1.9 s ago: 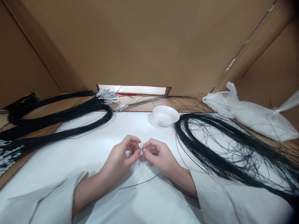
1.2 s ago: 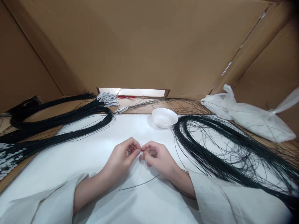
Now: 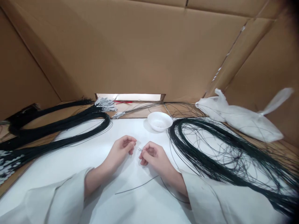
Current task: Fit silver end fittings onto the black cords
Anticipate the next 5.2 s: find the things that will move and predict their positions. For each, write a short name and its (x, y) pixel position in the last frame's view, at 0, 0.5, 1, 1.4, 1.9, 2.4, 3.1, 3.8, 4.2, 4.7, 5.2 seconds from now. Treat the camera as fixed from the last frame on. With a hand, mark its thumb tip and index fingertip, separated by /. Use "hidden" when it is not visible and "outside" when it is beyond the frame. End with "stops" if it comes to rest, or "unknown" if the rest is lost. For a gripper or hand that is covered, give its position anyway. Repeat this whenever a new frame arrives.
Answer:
small silver fitting: (135, 143) (138, 153) stops
left hand: (135, 141)/(136, 142) (138, 152)/(140, 153) (138, 152)/(140, 152) (139, 153)/(139, 152) (139, 153)/(139, 152) (139, 153)/(139, 152) (139, 154)/(139, 152) (138, 153)/(140, 152) (138, 154)/(139, 153) (139, 154)/(139, 154) (134, 154)/(138, 150)
right hand: (142, 153)/(144, 154) (141, 158)/(142, 157) (142, 157)/(143, 157) (142, 156)/(143, 157) (141, 156)/(143, 157) (142, 156)/(143, 157) (141, 156)/(143, 157) (141, 156)/(143, 156) (140, 156)/(140, 157) stops

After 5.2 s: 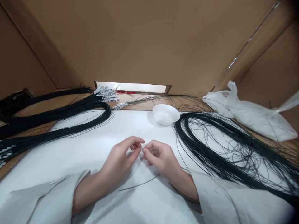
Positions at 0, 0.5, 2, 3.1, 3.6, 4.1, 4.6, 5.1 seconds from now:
single black cord: (158, 175) (157, 177) (166, 173) (158, 176) stops
small silver fitting: hidden hidden (149, 123) (142, 150) stops
left hand: (138, 149)/(143, 145) (138, 158)/(148, 149) (148, 124)/(150, 127) (142, 148)/(145, 149) stops
right hand: (144, 149)/(144, 154) (144, 151)/(147, 157) (154, 137)/(155, 141) (145, 152)/(145, 154) stops

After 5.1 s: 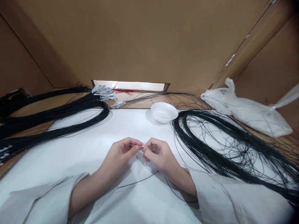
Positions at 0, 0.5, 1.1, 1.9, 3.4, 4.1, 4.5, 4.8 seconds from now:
single black cord: (156, 173) (155, 173) (155, 173) (161, 171) (168, 157) (157, 173) (154, 172) (154, 173)
small silver fitting: hidden hidden hidden hidden (146, 126) (136, 151) stops
left hand: (141, 146)/(144, 148) (141, 147)/(144, 148) (137, 147)/(141, 143) (139, 145)/(143, 141) (145, 127)/(148, 129) (136, 153)/(136, 151) (138, 153)/(139, 152) (136, 152)/(139, 152)
right hand: (143, 151)/(145, 153) (144, 151)/(144, 153) (142, 149)/(141, 153) (145, 149)/(144, 148) (154, 128)/(156, 130) (140, 154)/(139, 157) (141, 155)/(141, 158) (142, 156)/(142, 159)

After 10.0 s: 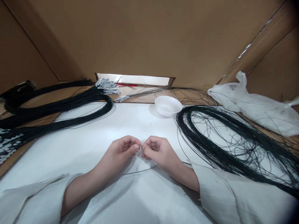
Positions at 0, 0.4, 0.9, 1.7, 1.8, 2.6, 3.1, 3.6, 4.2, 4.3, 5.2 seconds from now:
single black cord: (156, 166) (155, 167) (154, 169) (154, 168) (154, 168) (155, 168) (157, 167) (169, 159) (167, 161) (162, 164) (159, 166)
small silver fitting: hidden hidden hidden hidden hidden hidden hidden (149, 123) (143, 136) (142, 140) (143, 143)
left hand: (140, 145)/(142, 148) (138, 145)/(142, 148) (137, 146)/(141, 142) (137, 146)/(140, 142) (137, 146)/(141, 144) (136, 147)/(140, 147) (140, 145)/(144, 144) (148, 123)/(150, 123) (142, 135)/(143, 136) (142, 141)/(143, 142) (143, 143)/(146, 143)
right hand: (143, 149)/(143, 151) (142, 148)/(142, 151) (141, 147)/(141, 150) (141, 150)/(142, 150) (141, 151)/(142, 150) (143, 150)/(141, 150) (144, 148)/(142, 150) (156, 127)/(158, 128) (149, 136)/(150, 139) (146, 140)/(147, 144) (144, 145)/(145, 149)

